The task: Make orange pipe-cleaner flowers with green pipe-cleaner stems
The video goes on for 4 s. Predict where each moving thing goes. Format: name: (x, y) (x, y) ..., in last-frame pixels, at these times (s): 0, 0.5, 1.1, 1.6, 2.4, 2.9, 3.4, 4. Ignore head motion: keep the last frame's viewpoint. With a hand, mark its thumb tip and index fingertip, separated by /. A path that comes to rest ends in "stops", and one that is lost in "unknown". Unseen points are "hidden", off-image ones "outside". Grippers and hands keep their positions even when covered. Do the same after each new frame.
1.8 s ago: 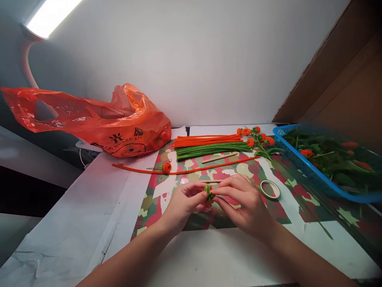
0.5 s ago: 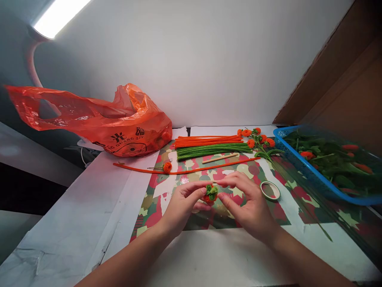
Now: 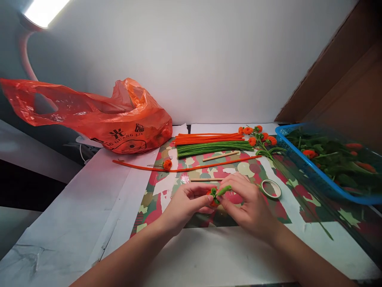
left hand: (217, 197)/(219, 188) (214, 191)/(214, 188) (215, 194)/(214, 191) (213, 195)/(214, 192) (210, 188)/(207, 192) (210, 195)/(210, 199) (209, 193)/(209, 194) (212, 195)/(212, 200)

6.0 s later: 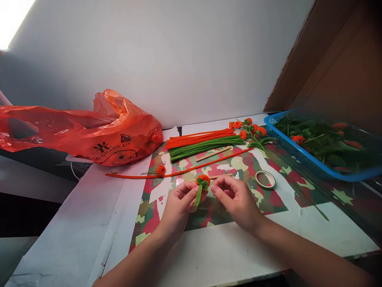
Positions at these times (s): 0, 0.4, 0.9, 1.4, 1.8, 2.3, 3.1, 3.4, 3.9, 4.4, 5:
orange pipe-cleaner flower with green stem: (202, 186) (207, 189) (209, 198) (207, 192) (203, 191) (208, 199) (208, 195) (206, 188) (208, 188) (210, 190) (206, 184)
roll of green floral tape: (265, 180) (265, 180) (265, 180) (265, 180) (265, 180) (265, 180) (265, 180) (265, 180) (265, 180) (265, 180) (248, 178)
left hand: (201, 186)/(199, 190) (204, 192)/(202, 194) (207, 193)/(208, 194) (206, 189)/(206, 193) (203, 187)/(201, 189) (206, 193)/(208, 198) (211, 199)/(212, 191) (207, 196)/(209, 189) (209, 200)/(210, 184) (211, 197)/(211, 182) (208, 193)/(206, 187)
right hand: (210, 188)/(212, 194) (214, 190)/(217, 201) (210, 193)/(219, 206) (209, 191)/(215, 203) (210, 194)/(212, 198) (211, 192)/(212, 200) (208, 189)/(205, 189) (208, 185)/(203, 188) (244, 157)/(240, 159) (217, 197)/(210, 194) (244, 177)/(239, 171)

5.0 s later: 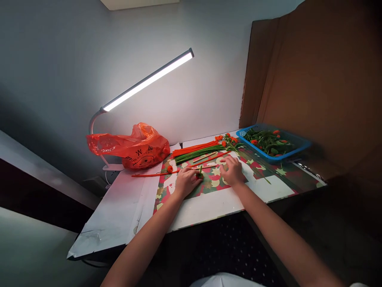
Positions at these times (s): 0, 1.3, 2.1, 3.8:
roll of green floral tape: (226, 167) (209, 185) (220, 180) (208, 186)
left hand: (201, 178)/(200, 174) (206, 190)/(205, 183) (188, 182)/(184, 176) (206, 187)/(204, 188)
right hand: (222, 166)/(220, 163) (211, 192)/(210, 186) (216, 182)/(216, 175) (209, 188)/(208, 182)

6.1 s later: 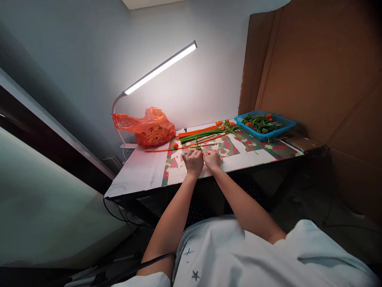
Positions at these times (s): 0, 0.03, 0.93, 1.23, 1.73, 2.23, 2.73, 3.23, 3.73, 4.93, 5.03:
orange pipe-cleaner flower with green stem: (198, 147) (198, 147) (198, 147) (198, 147) (198, 151) (197, 150) (199, 152) (199, 151) (202, 150) stops
strip of green floral tape: hidden hidden hidden (208, 152) (201, 152) (200, 152) (202, 153) (203, 152) (199, 147) (203, 151) (203, 150)
left hand: (201, 154)/(203, 159) (201, 153)/(203, 158) (200, 148)/(204, 145) (196, 148)/(196, 143) (199, 150)/(197, 146) (198, 149)/(198, 147) (196, 147)/(198, 148) (195, 147)/(196, 148) (197, 146)/(198, 148) stops
right hand: (203, 154)/(205, 152) (203, 154)/(205, 152) (202, 144)/(201, 147) (201, 143)/(204, 148) (202, 146)/(203, 148) (201, 146)/(201, 148) (201, 147)/(201, 149) (202, 144)/(201, 146) (197, 142)/(200, 148) (201, 148)/(202, 144) (202, 148)/(202, 143)

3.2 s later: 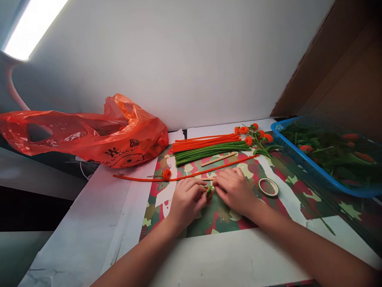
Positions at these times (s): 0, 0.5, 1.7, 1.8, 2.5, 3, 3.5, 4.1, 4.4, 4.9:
orange pipe-cleaner flower with green stem: (208, 193) (215, 199) (217, 202) (217, 201) (217, 197) (218, 195) (219, 196) (219, 218) (214, 211) (208, 192)
strip of green floral tape: (219, 208) (213, 198) (220, 206) (220, 205) (214, 201) (220, 205) (219, 204) (210, 195) (218, 199) (207, 193)
left hand: (203, 191)/(206, 196) (208, 197)/(211, 203) (212, 197)/(214, 201) (212, 196)/(213, 200) (209, 197)/(208, 201) (210, 195)/(213, 197) (215, 198)/(218, 199) (222, 208)/(217, 216) (220, 202)/(217, 209) (201, 193)/(205, 198)
right hand: (216, 184)/(215, 188) (208, 187)/(214, 197) (215, 195)/(217, 183) (217, 196)/(216, 184) (216, 196)/(216, 188) (216, 193)/(220, 183) (218, 192)/(223, 181) (219, 199)/(210, 192) (223, 200)/(218, 196) (214, 194)/(214, 191)

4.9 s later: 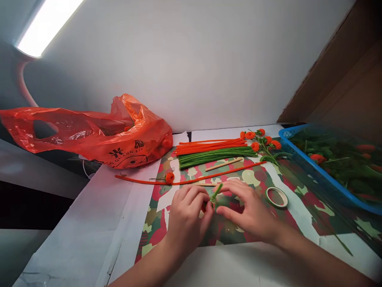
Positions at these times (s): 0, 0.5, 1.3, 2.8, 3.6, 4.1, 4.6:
orange pipe-cleaner flower with green stem: (213, 199) (217, 204) (215, 209) (218, 213) (217, 211) (220, 216) (220, 219)
strip of green floral tape: (214, 200) (215, 205) (221, 209) (216, 207) hidden hidden hidden
left hand: (207, 200)/(211, 206) (212, 207)/(213, 210) (218, 214)/(215, 211) (220, 211)/(221, 208) (216, 210)/(221, 206) (219, 211)/(221, 212) (215, 217)/(216, 219)
right hand: (221, 202)/(221, 199) (216, 202)/(218, 209) (219, 196)/(225, 209) (221, 207)/(217, 206) (220, 207)/(223, 212) (224, 209)/(227, 217) (224, 212)/(226, 219)

